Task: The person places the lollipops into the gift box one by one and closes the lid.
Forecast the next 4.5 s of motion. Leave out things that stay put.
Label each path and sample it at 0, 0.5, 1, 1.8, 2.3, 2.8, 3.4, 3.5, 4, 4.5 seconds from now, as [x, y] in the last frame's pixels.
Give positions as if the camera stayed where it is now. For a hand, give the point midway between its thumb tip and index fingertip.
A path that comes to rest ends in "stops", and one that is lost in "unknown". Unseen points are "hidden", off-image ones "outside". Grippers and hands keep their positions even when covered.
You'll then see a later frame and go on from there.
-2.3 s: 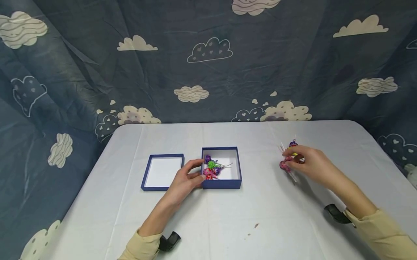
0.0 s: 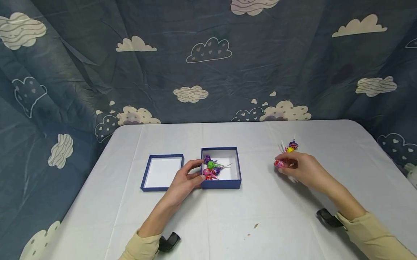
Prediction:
pink lollipop: [279, 164] [274, 161] [270, 158] [258, 156] [241, 157] [227, 153] [216, 154] [215, 154] [215, 157] [215, 158]
right hand: [282, 165] [278, 163] [274, 160] [262, 158] [245, 158] [232, 154] [221, 154] [220, 155] stops

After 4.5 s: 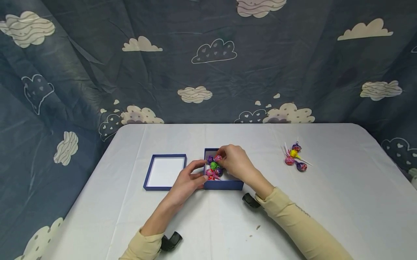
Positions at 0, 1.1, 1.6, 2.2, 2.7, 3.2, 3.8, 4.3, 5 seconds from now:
right hand: [223, 159] [223, 161] [223, 162] [223, 161] [229, 155] [236, 156] [257, 154] [276, 153] [294, 155]

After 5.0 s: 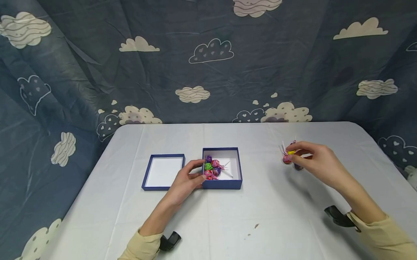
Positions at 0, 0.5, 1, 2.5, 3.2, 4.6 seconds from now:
purple lollipop: [298, 166] [298, 166] [299, 165] [300, 157] [298, 157] [288, 155]
right hand: [291, 154] [302, 157] [303, 165] [303, 158] [301, 157] [289, 155]

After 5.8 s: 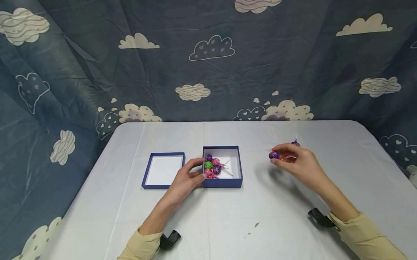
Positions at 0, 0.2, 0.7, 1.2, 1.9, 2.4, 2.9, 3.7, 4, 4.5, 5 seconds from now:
purple lollipop: [274, 155] [271, 156] [262, 157] [250, 154] [232, 148] [219, 156] [218, 166] [215, 175] stops
right hand: [276, 156] [274, 156] [266, 157] [253, 154] [235, 149] [223, 157] [222, 168] [221, 175] stops

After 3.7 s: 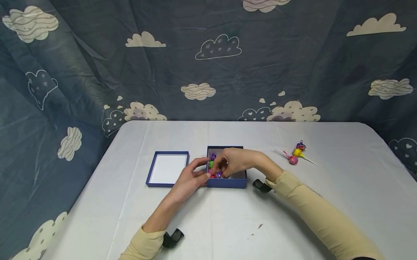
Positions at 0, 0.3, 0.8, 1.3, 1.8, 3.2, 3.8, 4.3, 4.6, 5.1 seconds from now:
right hand: [226, 175] [225, 175] [225, 176] [225, 176] [224, 173] [258, 150] [290, 151] [303, 151] [303, 152] [299, 154]

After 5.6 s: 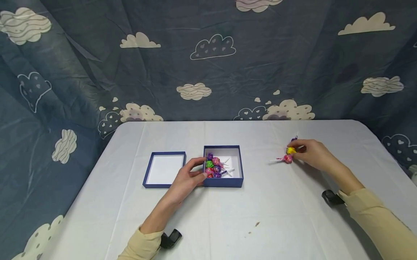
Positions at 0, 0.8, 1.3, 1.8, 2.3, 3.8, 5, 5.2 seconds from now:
yellow lollipop: [291, 151] [292, 148] [288, 149] [279, 153] [268, 152] [227, 151] [218, 152] [219, 152]
right hand: [293, 152] [294, 150] [290, 151] [282, 153] [271, 154] [232, 153] [223, 153] [223, 153]

